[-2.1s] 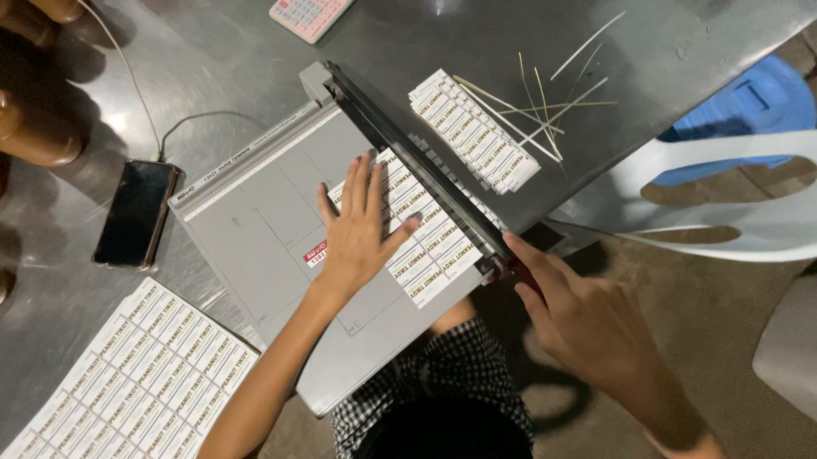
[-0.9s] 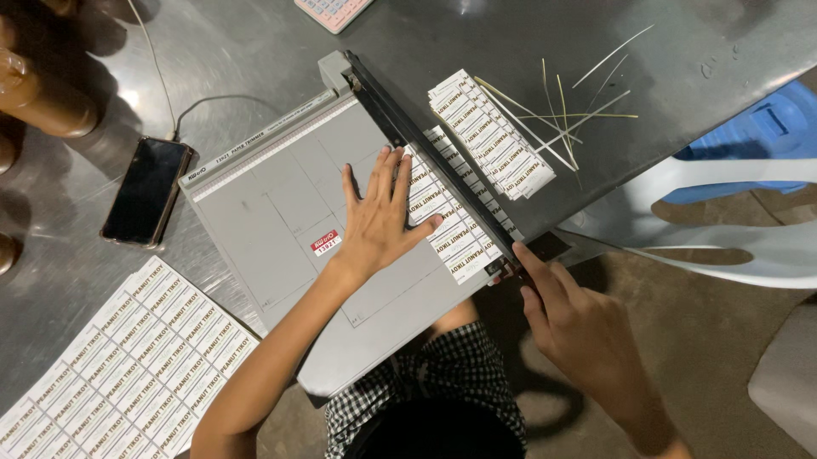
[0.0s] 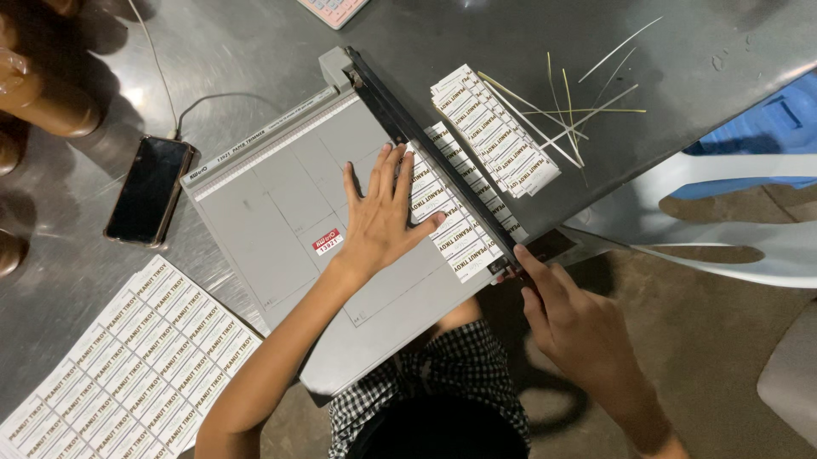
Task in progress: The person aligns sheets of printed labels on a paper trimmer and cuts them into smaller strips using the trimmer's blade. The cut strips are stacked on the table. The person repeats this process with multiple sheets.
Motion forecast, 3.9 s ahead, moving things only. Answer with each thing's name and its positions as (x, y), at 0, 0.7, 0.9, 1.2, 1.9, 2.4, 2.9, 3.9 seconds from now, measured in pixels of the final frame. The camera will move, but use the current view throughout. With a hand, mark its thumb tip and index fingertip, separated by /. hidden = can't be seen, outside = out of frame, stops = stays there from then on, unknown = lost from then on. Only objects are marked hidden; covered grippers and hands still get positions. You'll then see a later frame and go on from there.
trimmer blade arm with red handle: (460, 198) (460, 190) (462, 189) (461, 191) (460, 189) (465, 188) (460, 192) (487, 186)
narrow piece of label sheet: (447, 217) (450, 208) (451, 209) (450, 210) (449, 209) (454, 208) (451, 210) (466, 196)
left hand: (444, 216)/(404, 153) (442, 213)/(402, 149) (444, 213)/(404, 149) (445, 215)/(404, 153) (446, 214)/(405, 153) (447, 213)/(405, 150) (447, 214)/(403, 150) (467, 177)/(434, 127)
right hand: (526, 297)/(524, 249) (525, 293)/(523, 243) (525, 294)/(521, 241) (525, 295)/(524, 246) (526, 294)/(523, 247) (526, 292)/(522, 239) (519, 293)/(519, 248) (552, 297)/(557, 210)

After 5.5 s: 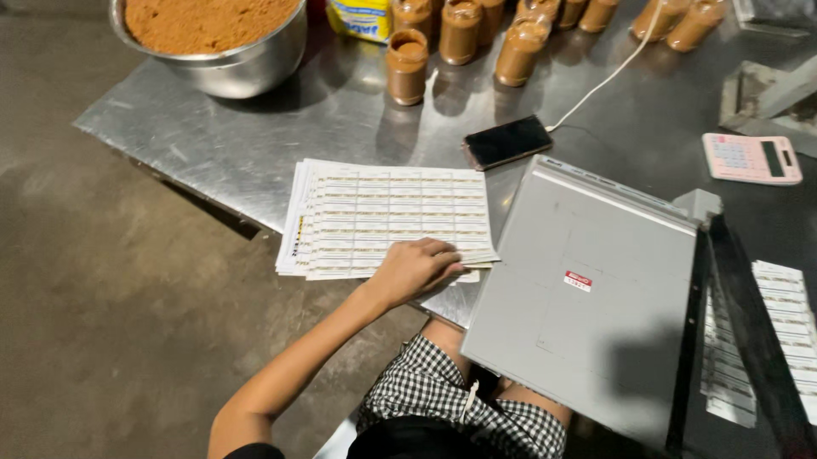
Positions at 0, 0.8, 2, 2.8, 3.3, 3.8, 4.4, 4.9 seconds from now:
printed label sheet: (402, 221) (409, 226) (428, 149) (397, 226) (383, 232) (176, 192) (263, 188) (385, 204)
printed label sheet: hidden hidden (386, 229) (394, 236) (383, 242) (171, 197) (260, 193) (378, 216)
printed label sheet: hidden hidden hidden (415, 208) (397, 232) (406, 222) (400, 234) (409, 238)
left hand: (458, 270)/(452, 262) (333, 253)/(306, 235) (332, 274)/(281, 252) (310, 273)/(288, 252) (282, 263)/(275, 250) (91, 282)/(76, 278) (177, 263)/(165, 257) (302, 246)/(289, 240)

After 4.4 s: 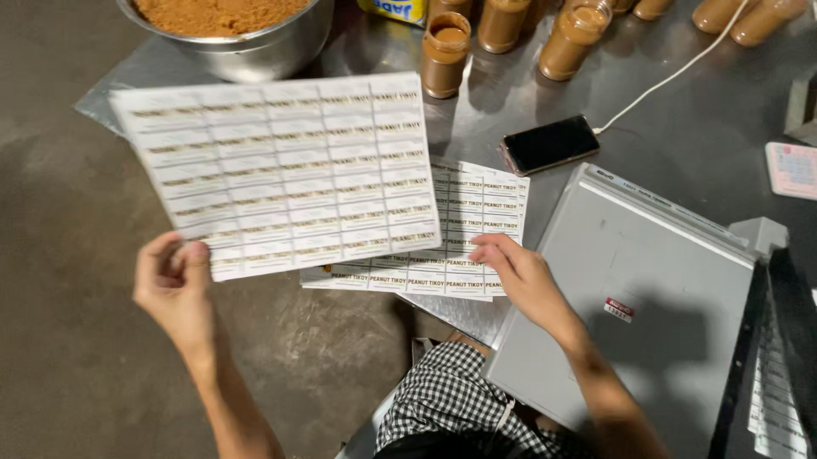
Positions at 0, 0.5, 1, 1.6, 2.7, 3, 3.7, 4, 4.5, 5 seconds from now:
trimmer blade arm with red handle: (802, 370) (802, 370) (802, 370) (802, 370) outside outside outside outside outside outside
printed label sheet: (294, 172) (414, 204) (419, 215) (443, 207) (633, 326) (625, 320) (593, 312) (599, 320) (610, 308) (608, 311)
printed label sheet: (288, 176) (406, 210) (411, 224) (418, 235) (484, 215) stops
left hand: (198, 242)/(186, 234) (326, 234)/(312, 225) (337, 236)/(321, 227) (346, 231)/(322, 218) (666, 377)/(707, 333) (675, 373)/(700, 321) (667, 338)/(701, 284) (708, 314)/(716, 300) (711, 321)/(733, 315) (712, 323)/(727, 309)
right hand: (486, 247)/(475, 244) (500, 250)/(512, 231) (501, 258)/(516, 231) (518, 245)/(529, 219) outside outside outside outside outside outside

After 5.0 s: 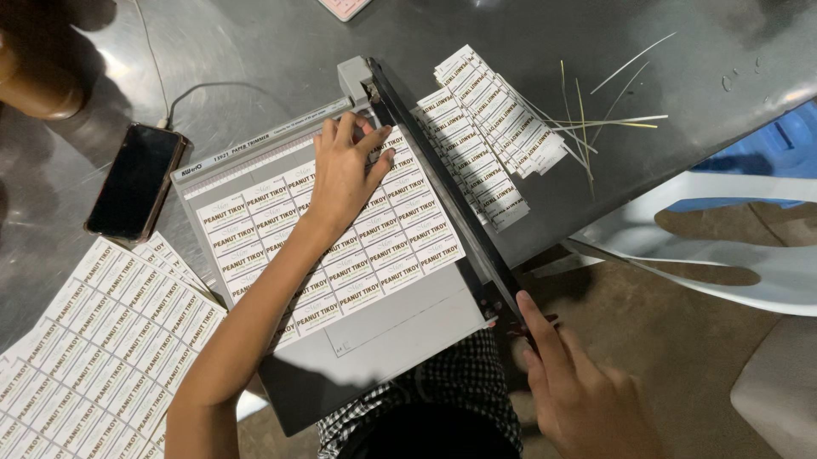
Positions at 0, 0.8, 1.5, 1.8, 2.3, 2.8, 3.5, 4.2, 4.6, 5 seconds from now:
printed label sheet: (332, 236) (328, 233) (332, 234) (333, 233) (332, 233) (332, 233) (330, 227) (310, 284) (325, 265) (338, 243)
left hand: (391, 155)/(387, 131) (389, 154)/(385, 127) (425, 242)/(390, 157) (426, 242)/(390, 156) (425, 242)/(389, 155) (425, 241)/(389, 155) (421, 236)/(386, 153) (379, 257)/(388, 218) (422, 241)/(394, 168) (436, 228)/(391, 142)
right hand: (525, 362)/(527, 291) (521, 361)/(523, 294) (524, 361)/(524, 291) (520, 358)/(520, 297) (515, 351)/(518, 297) (510, 344)/(514, 299) (529, 346)/(541, 280) (541, 327)/(549, 261) (527, 335)/(543, 271) (522, 338)/(526, 270)

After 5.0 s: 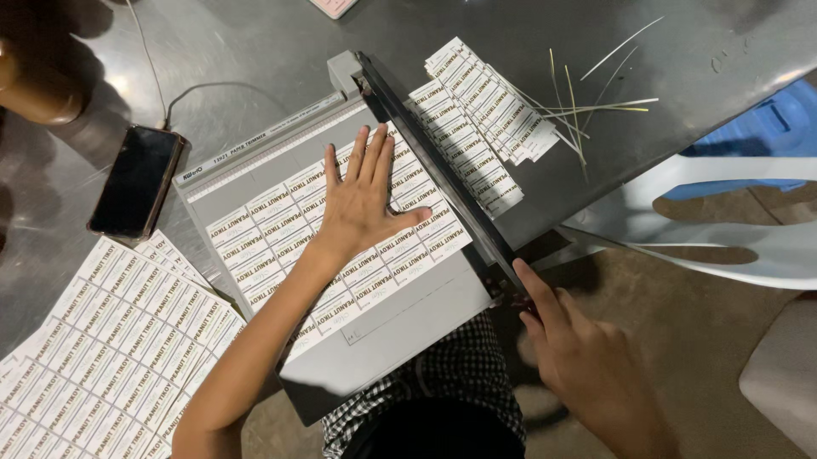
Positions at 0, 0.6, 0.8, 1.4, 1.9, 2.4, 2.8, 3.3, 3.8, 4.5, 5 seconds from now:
right hand: (522, 322)/(523, 255) (526, 326)/(520, 260) (527, 327)/(522, 258) (523, 324)/(519, 261) (520, 322)/(516, 260) (523, 325)/(516, 259) (518, 327)/(517, 262) (519, 323)/(514, 264) (516, 323)/(514, 268) (512, 323)/(512, 273) (502, 315)/(506, 273)

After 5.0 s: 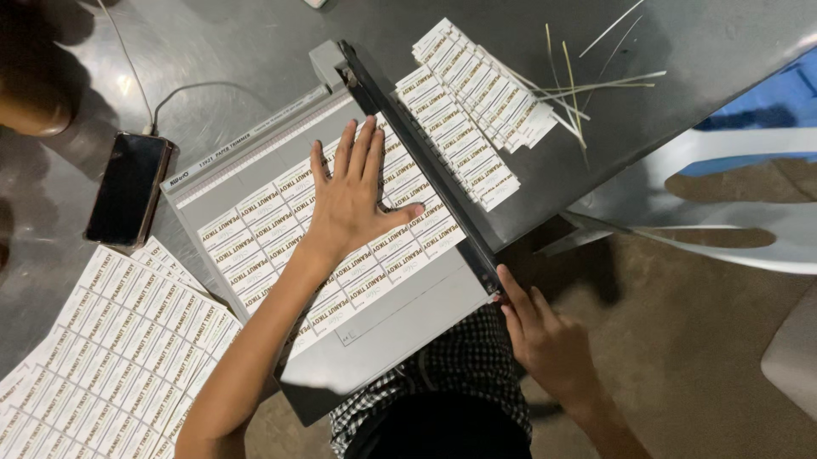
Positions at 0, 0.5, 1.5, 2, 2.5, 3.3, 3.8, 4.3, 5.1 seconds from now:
trimmer blade arm with red handle: (447, 198) (492, 205) (492, 205) (492, 205) (492, 205) (492, 205) (492, 205) (492, 205) (478, 195)
printed label sheet: (332, 233) (336, 230) (325, 232) (322, 235) (320, 236) (317, 234) (318, 235) (336, 234) (373, 228)
thin paper offcut: hidden (446, 182) (444, 165) (470, 185) (465, 181) (536, 89) (576, 37) stops
left hand: (426, 211)/(376, 129) (425, 202)/(374, 126) (396, 189)/(362, 136) (394, 190)/(362, 139) (393, 191)/(362, 140) (391, 191)/(359, 141) (392, 189)/(360, 137) (410, 185)/(374, 130) (412, 179)/(376, 125)
right hand: (502, 308)/(504, 265) (599, 217)/(573, 200) (464, 188)/(474, 182) (506, 201)/(509, 191) (504, 195)/(516, 188) (561, 145)/(569, 148) (538, 124)/(527, 110) (555, 135)/(547, 101) (533, 319)/(533, 236)

